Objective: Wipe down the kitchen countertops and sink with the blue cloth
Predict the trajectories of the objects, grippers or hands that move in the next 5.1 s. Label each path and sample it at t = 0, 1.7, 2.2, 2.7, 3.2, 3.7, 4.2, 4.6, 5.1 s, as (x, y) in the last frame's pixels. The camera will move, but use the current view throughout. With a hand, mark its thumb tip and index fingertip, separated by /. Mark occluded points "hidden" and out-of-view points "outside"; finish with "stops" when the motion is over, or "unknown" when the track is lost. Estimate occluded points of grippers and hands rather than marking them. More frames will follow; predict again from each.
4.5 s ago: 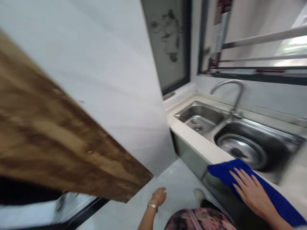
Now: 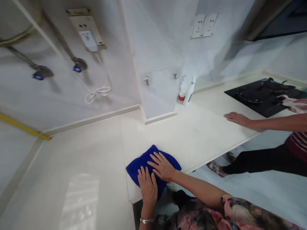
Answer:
blue cloth: (153, 171) hidden (125, 137) (130, 121) (131, 125) (75, 171) (76, 227) (115, 198) (110, 162)
right hand: (154, 171)/(148, 162) (184, 152)/(182, 142) (184, 154)/(181, 143) (184, 154)/(181, 144) (184, 155)/(182, 145) stops

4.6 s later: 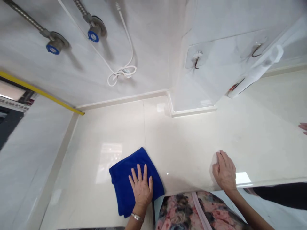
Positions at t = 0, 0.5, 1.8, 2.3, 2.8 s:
blue cloth: (136, 182) (132, 148) (109, 118) (128, 111) (154, 106)
left hand: (149, 177)/(145, 165) (143, 146)/(142, 137) (117, 105)/(107, 107) (140, 102)/(131, 101) (164, 103)/(164, 98)

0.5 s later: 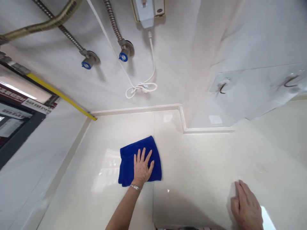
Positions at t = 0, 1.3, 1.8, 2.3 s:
blue cloth: (140, 162) (120, 126) (139, 122) (165, 119)
left hand: (151, 161)/(151, 151) (129, 114)/(120, 115) (152, 114)/(143, 112) (176, 117)/(176, 112)

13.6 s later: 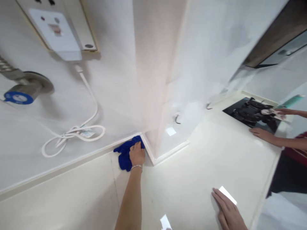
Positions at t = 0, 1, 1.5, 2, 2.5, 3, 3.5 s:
blue cloth: (129, 153) hidden hidden hidden outside outside outside
right hand: (221, 210)/(214, 193) (217, 210)/(208, 187) (223, 210)/(213, 192) (224, 212)/(217, 197) (222, 212)/(217, 197) (223, 209)/(216, 194) (222, 209)/(215, 193)

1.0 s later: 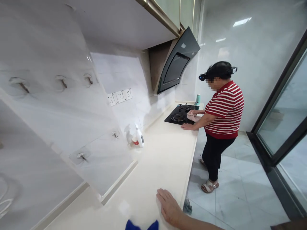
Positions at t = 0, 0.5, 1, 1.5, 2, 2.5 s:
right hand: (165, 213)/(156, 196) (168, 209)/(161, 198) (168, 211)/(163, 200) (168, 212)/(162, 201) (167, 208)/(160, 198) (167, 209)/(161, 198)

